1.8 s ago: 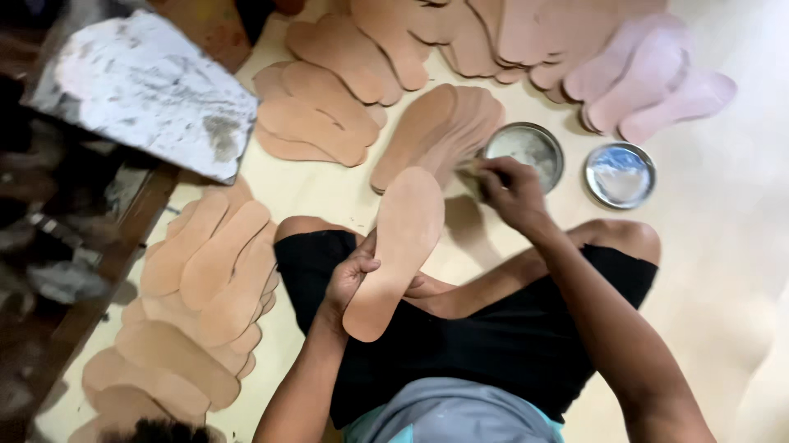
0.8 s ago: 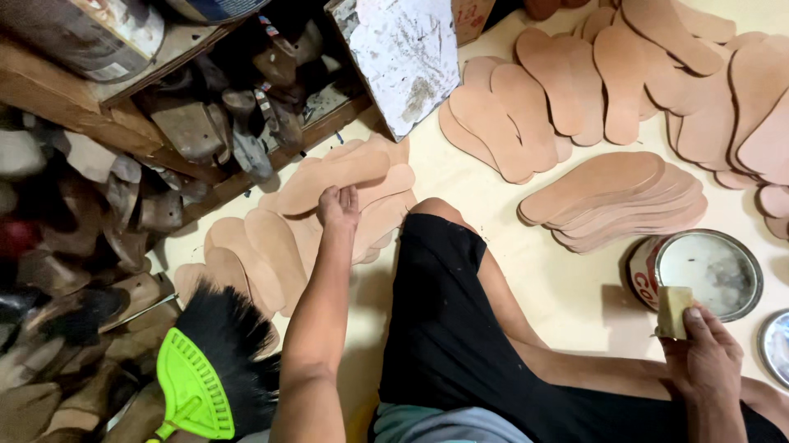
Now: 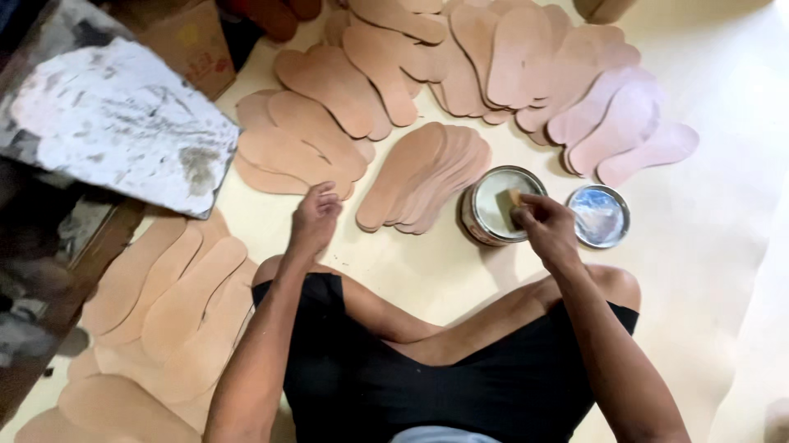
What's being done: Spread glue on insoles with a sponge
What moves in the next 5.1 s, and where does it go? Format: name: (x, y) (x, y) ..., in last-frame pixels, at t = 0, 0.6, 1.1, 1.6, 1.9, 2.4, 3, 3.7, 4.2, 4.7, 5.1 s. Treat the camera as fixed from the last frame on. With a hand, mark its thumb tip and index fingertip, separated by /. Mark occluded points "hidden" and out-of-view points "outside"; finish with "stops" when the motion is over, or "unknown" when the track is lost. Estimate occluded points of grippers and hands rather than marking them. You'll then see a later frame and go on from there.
yellowish glue sponge: (512, 203) (512, 203) (444, 214) (436, 230) (461, 239) (476, 222) (387, 332) (394, 310) (473, 243) (504, 249) (500, 252)
tan leather insole: (399, 174) (383, 184) (411, 276) (408, 316) (405, 304) (404, 308) (419, 275) (405, 261) (412, 320) (132, 360) (67, 409)
left hand: (334, 203)/(326, 182) (387, 203)/(355, 172) (388, 292)/(402, 236) (373, 337)/(403, 270) (365, 318)/(401, 285) (362, 320)/(403, 297) (372, 248)/(417, 243) (374, 279)/(374, 228) (376, 321)/(388, 272) (154, 367)/(131, 358) (92, 407)/(79, 410)
right hand: (519, 207)/(528, 191) (507, 210)/(504, 200) (452, 219)/(456, 205) (445, 229)/(441, 219) (481, 245)/(476, 234) (476, 230)/(468, 225) (402, 329)/(394, 324) (411, 317)/(401, 316) (472, 241)/(467, 236) (506, 247)/(507, 247) (501, 250)/(502, 244)

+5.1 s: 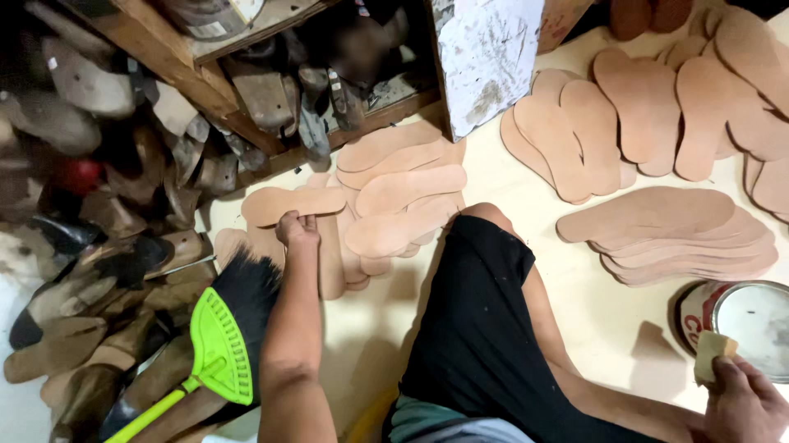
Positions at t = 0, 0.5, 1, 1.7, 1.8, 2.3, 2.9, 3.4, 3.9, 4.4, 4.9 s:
yellowish glue sponge: (714, 357) (736, 356) (717, 327) (769, 353) (765, 356) (714, 336) (655, 284) (626, 318) (692, 282) (574, 329) (653, 284)
tan leather insole: (644, 214) (644, 214) (644, 214) (648, 228) (643, 230) (593, 262) (613, 324) (625, 322) (633, 334) (656, 287) (667, 300)
left hand: (299, 213)/(292, 209) (344, 201)/(335, 203) (616, 243)/(615, 217) (602, 253)/(606, 214) (590, 250)/(596, 216) (548, 248)/(587, 243) (558, 315)/(608, 287) (550, 316)/(600, 278) (564, 318)/(612, 293) (591, 249)/(616, 245) (601, 284)/(625, 251)
right hand: (717, 356)/(723, 352) (748, 366)/(748, 357) (714, 324)/(712, 321) (784, 360)/outside (775, 361)/(783, 358) (729, 337)/(730, 326) (662, 294)/(661, 285) (646, 326)/(644, 321) (699, 296)/(704, 290) (592, 344)/(578, 335) (662, 299)/(661, 291)

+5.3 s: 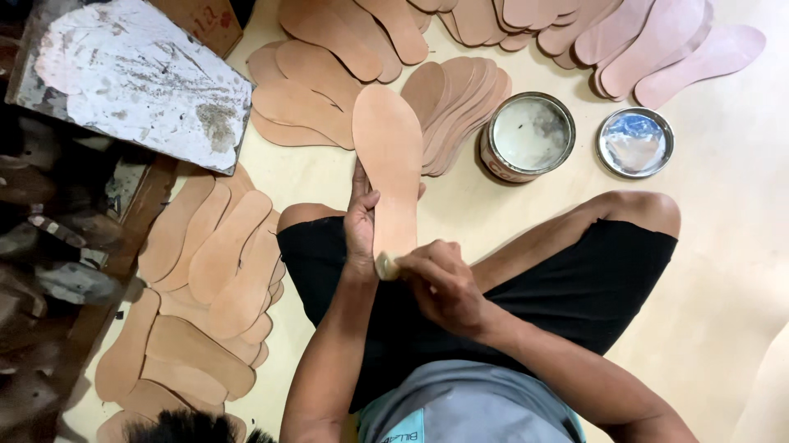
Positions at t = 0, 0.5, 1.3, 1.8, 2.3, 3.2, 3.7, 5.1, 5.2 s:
yellowish glue sponge: (388, 265) (425, 190) (489, 193) (553, 153) (516, 153) (539, 160) (508, 180) (490, 157) (494, 145)
tan leather insole: (391, 176) (375, 247) (128, 410) (179, 374) stops
tan leather insole: (420, 96) (420, 96) (420, 96) (420, 96) (420, 96) (415, 216) (421, 239) (426, 258) (422, 256)
left hand: (380, 196)/(364, 156) (377, 243)/(362, 200) (170, 383)/(157, 393) (306, 217)/(282, 196) (423, 147)/(411, 126) (382, 204)/(428, 184) (413, 239)/(413, 208) (397, 273)/(424, 230) (394, 275)/(418, 219)
right hand: (402, 277)/(394, 272) (447, 208)/(435, 203) (491, 192)/(487, 182) (564, 153)/(566, 147) (512, 157)/(509, 155) (547, 154)/(545, 140) (521, 173)/(522, 156) (496, 165)/(486, 159) (504, 152)/(499, 148)

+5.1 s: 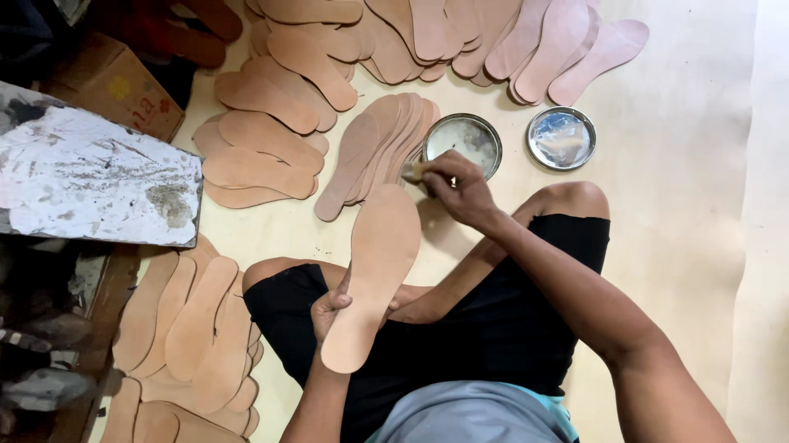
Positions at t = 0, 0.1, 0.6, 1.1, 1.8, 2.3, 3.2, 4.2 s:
yellowish glue sponge: (415, 172) (415, 161) (351, 286) (348, 284) (361, 298) (397, 178) (494, 167) (452, 172)
tan leather insole: (374, 278) (371, 277) (362, 233) (355, 219) (356, 237) (373, 286) (180, 442) hidden
left hand: (352, 299)/(372, 252) (351, 301)/(366, 243) (317, 232)/(361, 206) (351, 227)/(364, 204) (349, 252)/(337, 211) (358, 301)/(365, 243) (211, 423)/(203, 434) (358, 189)/(342, 168)
right hand: (422, 179)/(412, 175) (425, 165)/(420, 162) (366, 281)/(358, 282) (362, 280)/(358, 281) (375, 297)/(372, 292) (402, 184)/(401, 182) (500, 166)/(501, 169) (450, 176)/(446, 174)

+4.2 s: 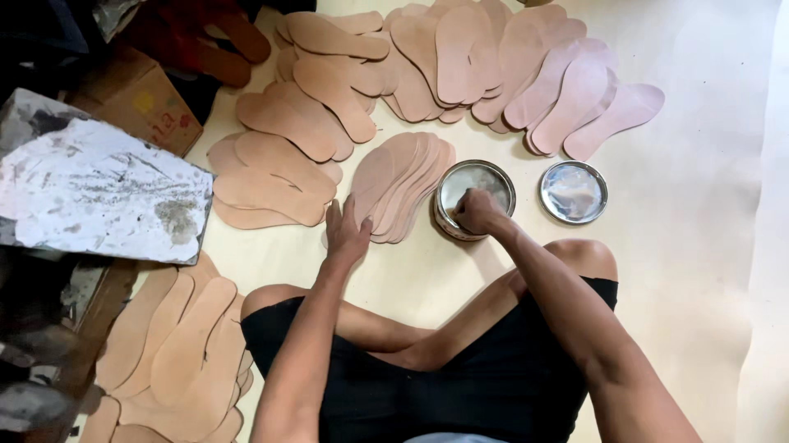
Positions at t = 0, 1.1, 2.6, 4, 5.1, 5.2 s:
yellowish glue sponge: (461, 212) (399, 220) (380, 271) (379, 288) (475, 232) (471, 230)
tan leather insole: (367, 191) (374, 273) (385, 303) (374, 285) (160, 418) outside
left hand: (366, 221)/(353, 198) (350, 281)/(369, 253) (356, 299)/(380, 274) (346, 286)/(349, 252) (173, 431)/(160, 431) outside
right hand: (459, 215)/(455, 213) (411, 228)/(412, 208) (391, 275)/(386, 270) (391, 290)/(384, 286) (478, 234)/(472, 228) (473, 231)/(468, 226)

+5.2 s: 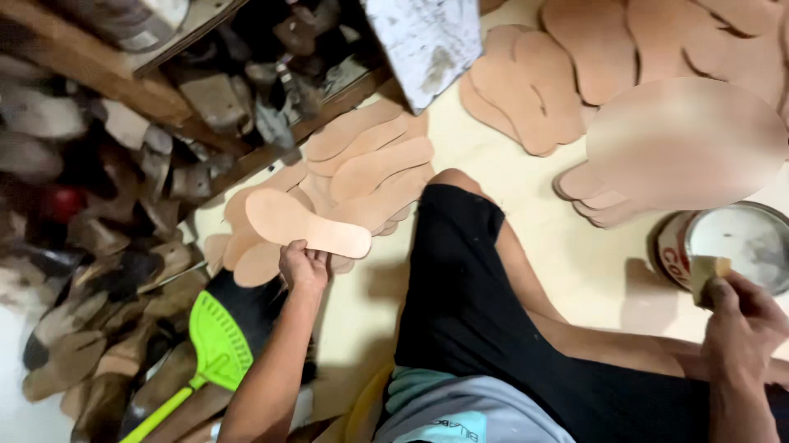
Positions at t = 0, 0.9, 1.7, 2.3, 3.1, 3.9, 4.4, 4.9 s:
yellowish glue sponge: (708, 278) (719, 237) (773, 250) (715, 265) (627, 224) (624, 269) (732, 241) (581, 275)
tan leather insole: (306, 225) (392, 277) stops
tan leather insole: (592, 180) (592, 180) (611, 165) (532, 228) (556, 254) (557, 262) (542, 267) (595, 251)
left hand: (309, 242)/(297, 241) (502, 191)/(502, 171) (620, 178)/(614, 149) (546, 219)/(560, 196) (552, 253)/(588, 239) (560, 259)/(587, 256) (543, 258)/(588, 265) (601, 198)/(670, 230)
right hand: (711, 280)/(709, 272) (725, 244)/(726, 235) (781, 249)/(783, 243) (722, 268)/(727, 260) (631, 238)/(634, 227) (635, 284)/(639, 271) (745, 254)/(743, 245) (595, 283)/(586, 276)

